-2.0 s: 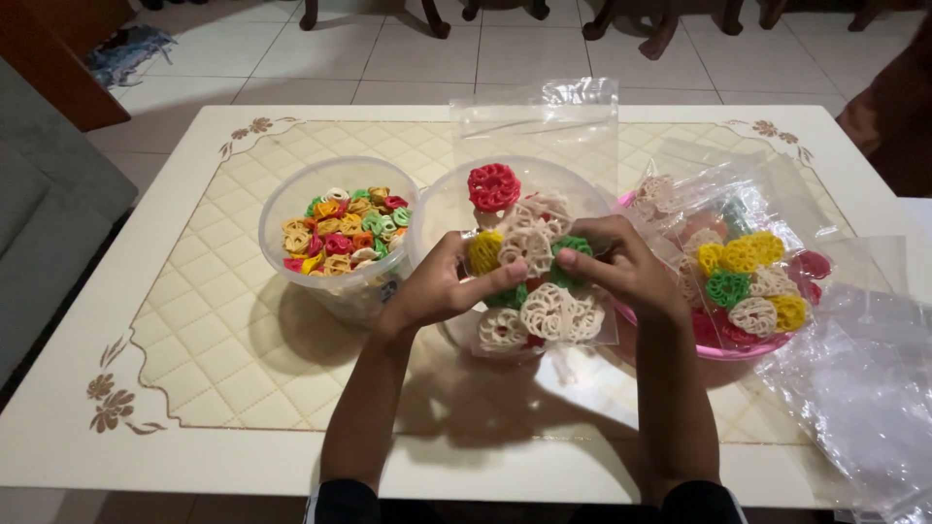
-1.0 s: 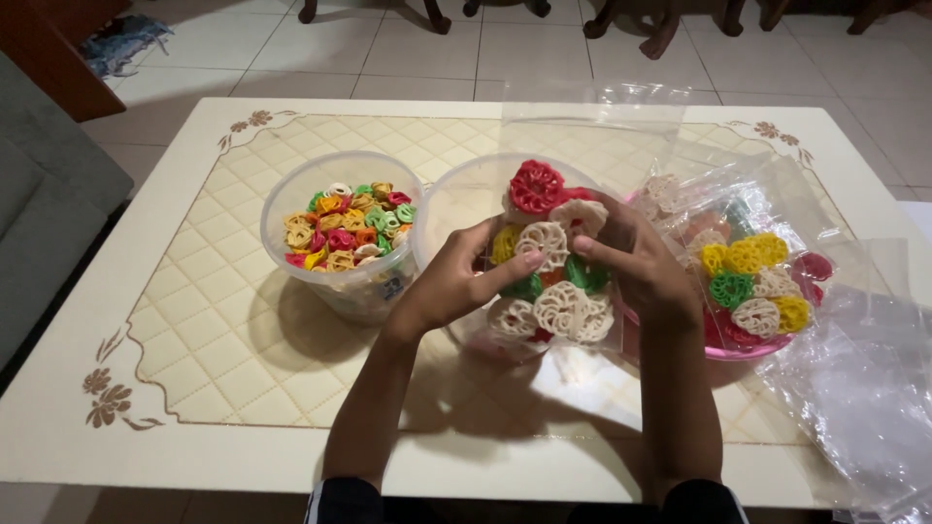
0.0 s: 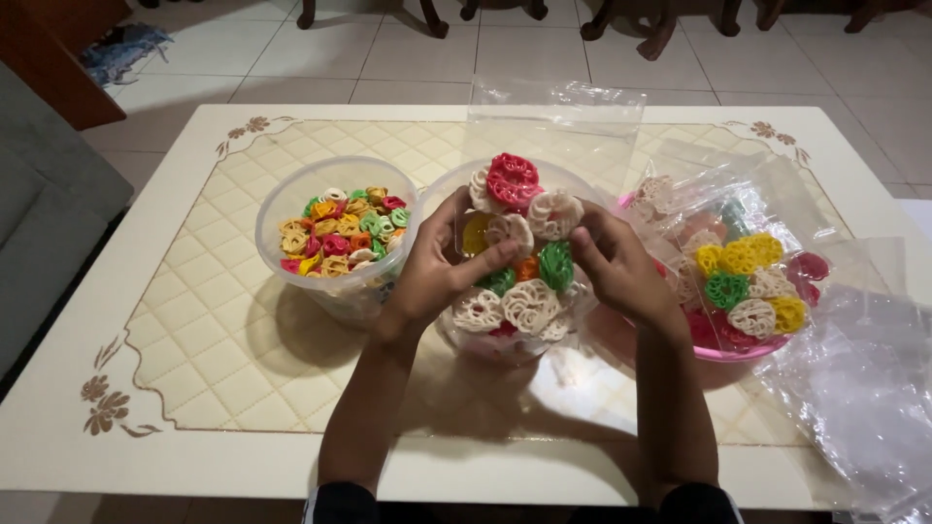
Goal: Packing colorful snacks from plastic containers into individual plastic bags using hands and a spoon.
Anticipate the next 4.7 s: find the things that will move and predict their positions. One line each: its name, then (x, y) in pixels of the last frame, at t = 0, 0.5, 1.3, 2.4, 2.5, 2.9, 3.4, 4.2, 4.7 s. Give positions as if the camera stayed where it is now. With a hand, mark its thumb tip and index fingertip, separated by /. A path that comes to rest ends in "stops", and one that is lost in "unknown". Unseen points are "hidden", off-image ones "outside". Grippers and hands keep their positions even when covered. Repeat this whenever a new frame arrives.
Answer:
clear zip bag of colorful snacks: (524, 236) (521, 250) (524, 263) (531, 286) (534, 282) (530, 233) (505, 230) (326, 295) (413, 266)
white plastic spoon: hidden hidden hidden hidden hidden hidden hidden (478, 289) (509, 308)
left hand: (520, 256)/(510, 193) (511, 237)/(497, 231) (522, 251)/(524, 229) (521, 272)/(539, 214) (531, 271)/(537, 223) (512, 237)/(512, 173) (427, 244)/(474, 167) (383, 418)/(315, 202) (485, 333)/(367, 178)
right hand: (567, 230)/(548, 219) (557, 232)/(556, 261) (562, 229)/(588, 263) (569, 235)/(583, 272) (574, 230)/(585, 274) (564, 229)/(552, 236) (565, 251)/(543, 232) (548, 267)/(515, 278) (562, 273)/(547, 282)

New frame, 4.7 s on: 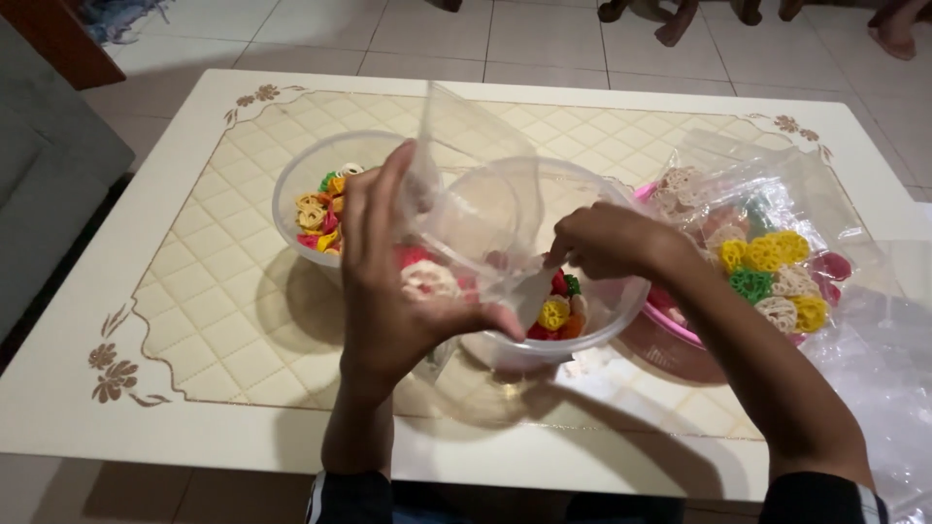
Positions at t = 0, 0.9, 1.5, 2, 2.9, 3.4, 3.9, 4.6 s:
clear zip bag of colorful snacks: (451, 247) (495, 233) (497, 232) (490, 237) stops
white plastic spoon: (527, 294) (504, 264) (506, 275) (658, 111) (554, 217) (511, 262) (525, 246) (600, 158)
left hand: (524, 321)/(407, 150) (551, 291)/(460, 149) (552, 295)/(462, 152) (551, 278)/(463, 158) (561, 283)/(466, 156) (561, 281)/(467, 157) stops
right hand: (585, 261)/(568, 269) (609, 250)/(559, 261) (557, 268)/(550, 282) (794, 165)/(757, 130) (535, 262)/(541, 249) (573, 255)/(564, 269) (610, 244)/(592, 242) (700, 193)/(682, 173)

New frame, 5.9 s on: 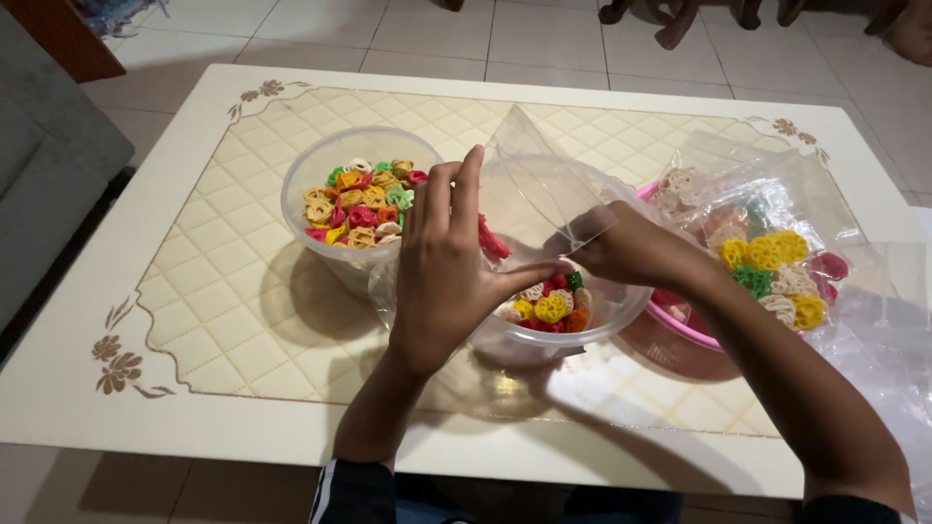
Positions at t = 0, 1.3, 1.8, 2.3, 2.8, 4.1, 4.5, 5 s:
clear zip bag of colorful snacks: (502, 233) (502, 233) (502, 231) (504, 234) (501, 233) (566, 176) (570, 175) (576, 180)
white plastic spoon: (527, 258) (532, 262) (534, 259) (651, 111) (542, 256) (513, 281) stops
red lattice snack: hidden (518, 224) (519, 225) (519, 225) (521, 231) (580, 112) (584, 110) (592, 115)
white lattice snack: hidden hidden hidden (615, 117) (507, 207) (541, 115) (543, 114) (551, 119)
left hand: (568, 269)/(477, 149) (568, 268)/(474, 149) (569, 267)/(475, 148) (569, 266)/(476, 149) (570, 266)/(468, 149) (570, 213)/(549, 169) (564, 204)/(551, 153) (566, 209)/(553, 154)
right hand: (560, 256)/(556, 265) (575, 263)/(565, 269) (577, 257)/(558, 257) (778, 166)/(751, 135) (592, 261)/(583, 245) (596, 205)/(623, 145) (594, 212)/(614, 158) (651, 274)/(661, 239)

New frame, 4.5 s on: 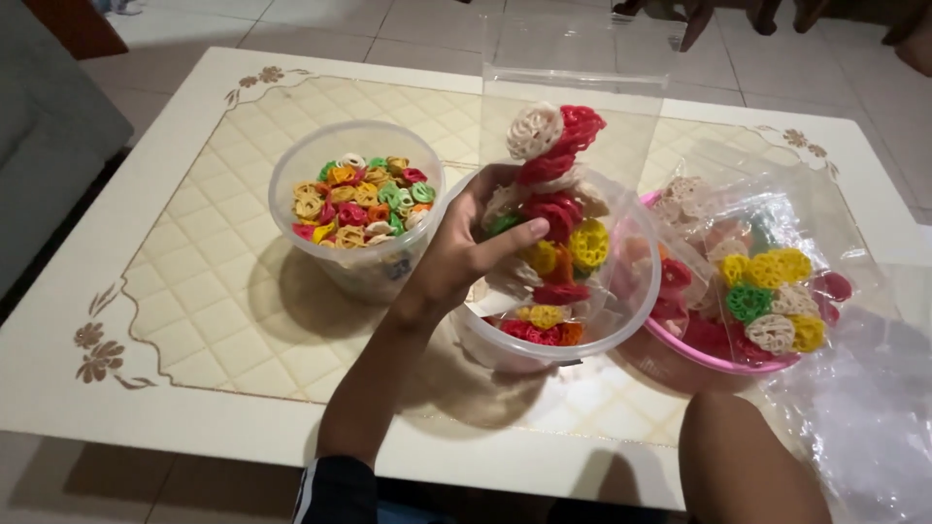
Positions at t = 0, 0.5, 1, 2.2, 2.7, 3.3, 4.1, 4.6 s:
clear zip bag of colorful snacks: (561, 196) (567, 201) (557, 196) (559, 219) (557, 211) (585, 203) (574, 182) (576, 214)
red lattice snack: (578, 128) (587, 134) (583, 132) (570, 209) (588, 177) (628, 162) (624, 147) (630, 184)
white lattice snack: (534, 130) (542, 136) (538, 134) (543, 189) (536, 174) (591, 133) (571, 133) (578, 153)
left hand: (552, 228)/(542, 171) (554, 233)/(545, 172) (551, 230)/(541, 172) (561, 234)/(565, 190) (560, 230)/(553, 191) (572, 245)/(562, 196) (566, 225)/(567, 197) (549, 231)/(565, 197)
right hand: (585, 236)/(610, 178) (646, 295)/(659, 259) (677, 281)/(688, 242) (550, 249)/(560, 200) (542, 247)/(570, 186) (609, 188)/(606, 150) (599, 203)/(602, 145) (607, 218)/(615, 242)

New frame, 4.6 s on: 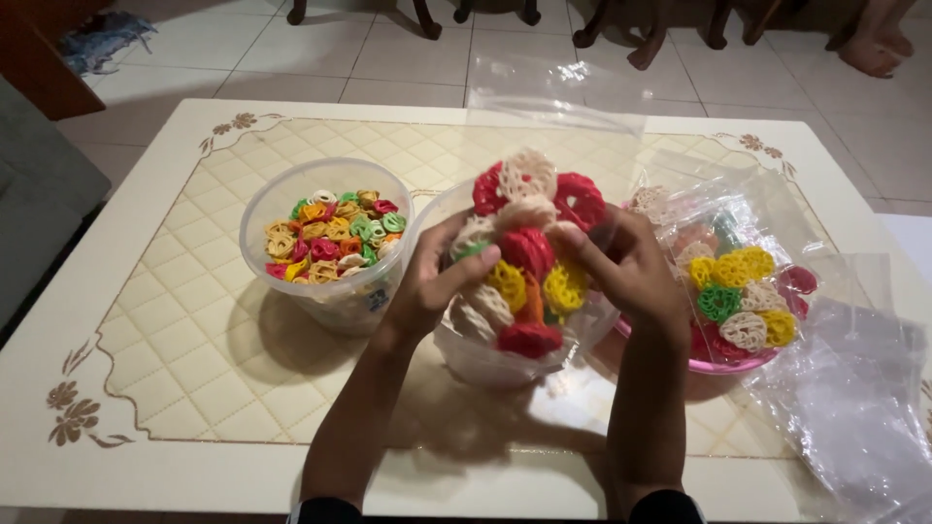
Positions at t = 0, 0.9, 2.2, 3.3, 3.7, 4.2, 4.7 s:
clear zip bag of colorful snacks: (532, 233) (521, 248) (521, 290) (516, 339) (517, 339) (521, 346) (523, 371)
red lattice snack: (578, 201) (551, 193) (571, 242) (569, 309) (568, 310) (571, 318) (571, 345)
white lattice snack: (527, 176) (503, 190) (527, 233) (522, 303) (522, 302) (526, 313) (520, 344)
left hand: (505, 251)/(519, 217) (525, 270)/(525, 217) (509, 279)/(530, 213) (519, 311)/(536, 292) (519, 312)/(539, 293) (525, 296)/(554, 263) (533, 295)/(531, 279)
right hand: (562, 234)/(574, 256) (546, 272)/(554, 242) (577, 227)/(566, 241) (604, 253)/(595, 274) (583, 251)/(581, 269) (571, 264)/(567, 288) (561, 290)/(575, 313)

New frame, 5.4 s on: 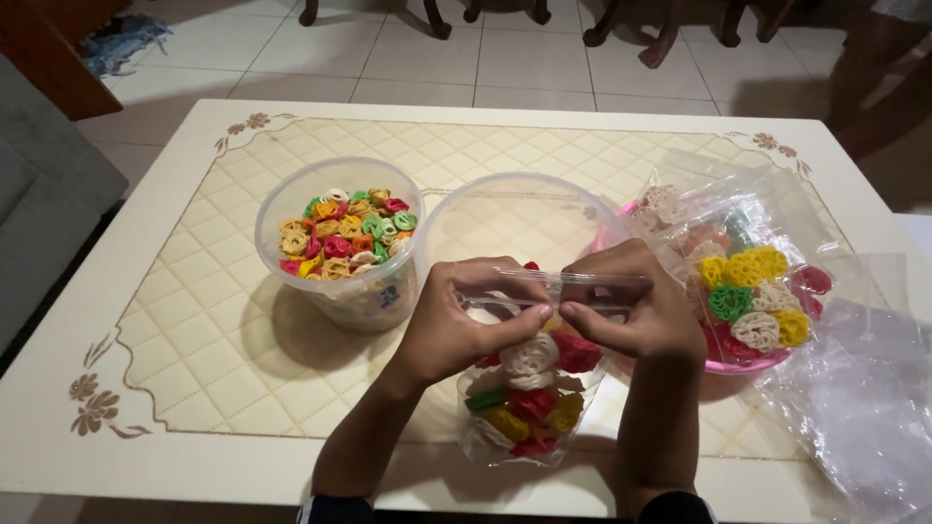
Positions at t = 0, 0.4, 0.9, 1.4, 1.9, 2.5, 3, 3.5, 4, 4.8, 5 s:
clear zip bag of colorful snacks: (529, 371) (528, 370) (535, 368) (535, 368) (572, 370) (572, 368) (574, 366) (577, 363) (578, 363) (569, 362) (563, 360)
red lattice snack: (577, 352) (576, 353) (578, 351) (582, 351) (611, 347) (611, 344) (612, 341) (617, 339) (620, 339) (605, 340) (598, 339)
white lattice snack: (529, 354) (528, 353) (528, 351) (534, 352) (560, 360) (563, 358) (565, 356) (568, 353) (571, 354) (556, 352) (553, 356)
left hand: (547, 318)/(549, 299) (546, 311)/(547, 297) (544, 313)/(548, 295) (544, 307)/(545, 297) (535, 319)/(532, 315) (534, 319)/(526, 333) (525, 321)/(525, 336) (502, 321)/(498, 339) (505, 326)/(485, 342) (526, 316)/(518, 336) (526, 319)/(535, 337)
right hand: (551, 309)/(587, 332) (555, 303)/(580, 327) (586, 311)/(605, 330) (596, 306)/(600, 325) (600, 301)/(616, 327) (604, 297)/(625, 325) (607, 294)/(627, 318) (617, 294)/(626, 314) (616, 296)/(620, 315) (596, 292)/(606, 316) (593, 292)/(599, 315)

